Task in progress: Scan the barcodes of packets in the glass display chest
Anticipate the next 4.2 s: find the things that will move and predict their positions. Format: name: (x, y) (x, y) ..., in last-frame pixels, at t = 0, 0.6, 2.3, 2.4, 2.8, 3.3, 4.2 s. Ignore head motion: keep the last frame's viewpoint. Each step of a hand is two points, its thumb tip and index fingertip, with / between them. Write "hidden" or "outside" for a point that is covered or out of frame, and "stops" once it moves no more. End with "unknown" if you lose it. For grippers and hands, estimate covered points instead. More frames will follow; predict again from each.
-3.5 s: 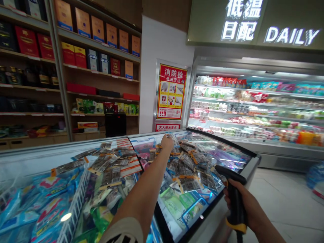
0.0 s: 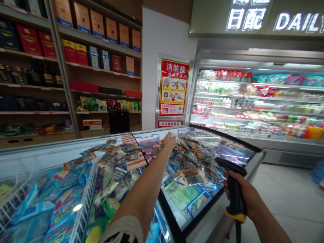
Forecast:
black and yellow barcode scanner: (234, 188) (232, 187) (200, 182) (195, 182) (182, 191) (181, 195) (182, 197)
left hand: (175, 137)/(172, 135) (159, 146)/(158, 141) (151, 151)/(149, 150) (152, 148)/(150, 147) (148, 147)/(146, 146) stops
right hand: (225, 171)/(225, 176) (224, 172)/(225, 176) (193, 167)/(192, 172) (187, 167)/(187, 173) (174, 174)/(173, 182) (173, 176)/(172, 182) (174, 178)/(173, 186)

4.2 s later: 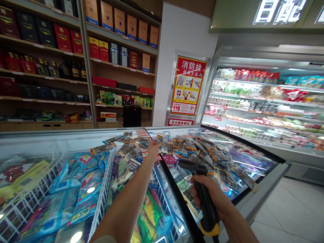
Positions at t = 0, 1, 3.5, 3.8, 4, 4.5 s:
black and yellow barcode scanner: (202, 194) (199, 191) (244, 179) (245, 184) (241, 182) (234, 180)
right hand: (193, 175)/(192, 182) (190, 173)/(190, 179) (233, 163)/(233, 167) (236, 167)/(237, 172) (232, 166)/(234, 172) (226, 165)/(227, 169)

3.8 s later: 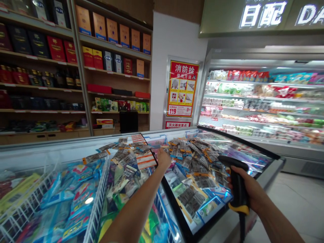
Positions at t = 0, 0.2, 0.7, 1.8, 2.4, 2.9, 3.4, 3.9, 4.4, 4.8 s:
black and yellow barcode scanner: (237, 184) (233, 183) (227, 181) (215, 186) (192, 190) (188, 190) (190, 191) (190, 190) (190, 190) (190, 187)
clear snack packet with blue trim: hidden hidden (134, 148) (153, 144) stops
left hand: (168, 154)/(165, 149) (168, 157)/(163, 149) (143, 150)/(144, 145) (151, 147)/(151, 147) stops
right hand: (228, 168)/(230, 173) (225, 167)/(227, 172) (218, 166)/(219, 170) (209, 168)/(208, 175) (183, 171)/(183, 178) (179, 172)/(179, 178) (181, 170)/(179, 177) (181, 170)/(180, 178) (181, 170)/(180, 177) (181, 167)/(181, 175)

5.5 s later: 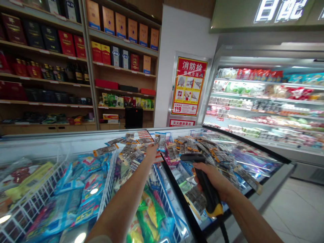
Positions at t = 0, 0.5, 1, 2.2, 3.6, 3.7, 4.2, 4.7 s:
black and yellow barcode scanner: (204, 182) (215, 176) (243, 183) (221, 183) (207, 174) (222, 171) (246, 183) (235, 179)
clear snack packet with blue trim: (160, 141) (163, 142) (173, 154) hidden hidden hidden hidden hidden
clear snack packet with orange trim: hidden hidden hidden (163, 144) (164, 140) (166, 141) (170, 146) hidden
left hand: (159, 144)/(157, 144) (161, 145)/(160, 143) (174, 159)/(175, 155) (162, 144)/(162, 144) (162, 141)/(162, 141) (164, 141)/(164, 141) (169, 149)/(167, 144) (162, 148)/(157, 145)
right hand: (193, 164)/(195, 173) (205, 160)/(205, 167) (233, 165)/(234, 171) (212, 164)/(212, 170) (199, 155)/(197, 162) (215, 156)/(215, 162) (239, 167)/(239, 171) (227, 164)/(228, 169)

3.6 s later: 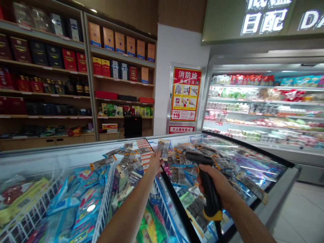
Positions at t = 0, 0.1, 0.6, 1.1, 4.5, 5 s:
black and yellow barcode scanner: (207, 185) (224, 181) (249, 192) (237, 189) (226, 190) (216, 192)
clear snack packet with orange trim: (164, 149) (165, 150) (170, 155) hidden hidden hidden
clear snack packet with orange ends: hidden hidden hidden hidden (122, 162) (160, 151)
left hand: (161, 151)/(161, 150) (163, 150)/(163, 150) (168, 158)/(167, 153) (161, 158)/(156, 155) (130, 160)/(125, 158) (159, 148)/(156, 148)
right hand: (198, 165)/(196, 172) (215, 165)/(215, 171) (241, 175)/(241, 180) (228, 172)/(229, 178) (216, 172)/(214, 176) (207, 173)/(205, 179)

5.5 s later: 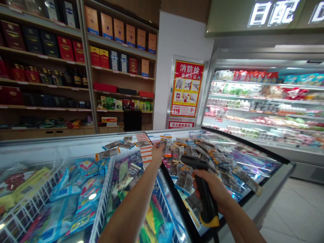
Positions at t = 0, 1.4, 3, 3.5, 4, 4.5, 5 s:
black and yellow barcode scanner: (203, 190) (239, 188) (216, 172) (233, 180) (235, 186) (214, 186) (196, 188)
clear snack packet with orange ends: (166, 146) (177, 147) hidden hidden hidden hidden hidden
clear snack packet with yellow trim: hidden hidden hidden hidden (158, 152) (161, 144) (159, 143)
long dark snack packet with orange end: (107, 154) (107, 154) hidden (108, 171) stops
left hand: (165, 143)/(162, 143) (178, 147)/(175, 142) unknown
right hand: (194, 170)/(193, 178) (231, 172)/(233, 177) (208, 160)/(211, 165) (225, 165)/(226, 174) (226, 169)/(225, 174) (206, 167)/(204, 173) (187, 170)/(188, 179)

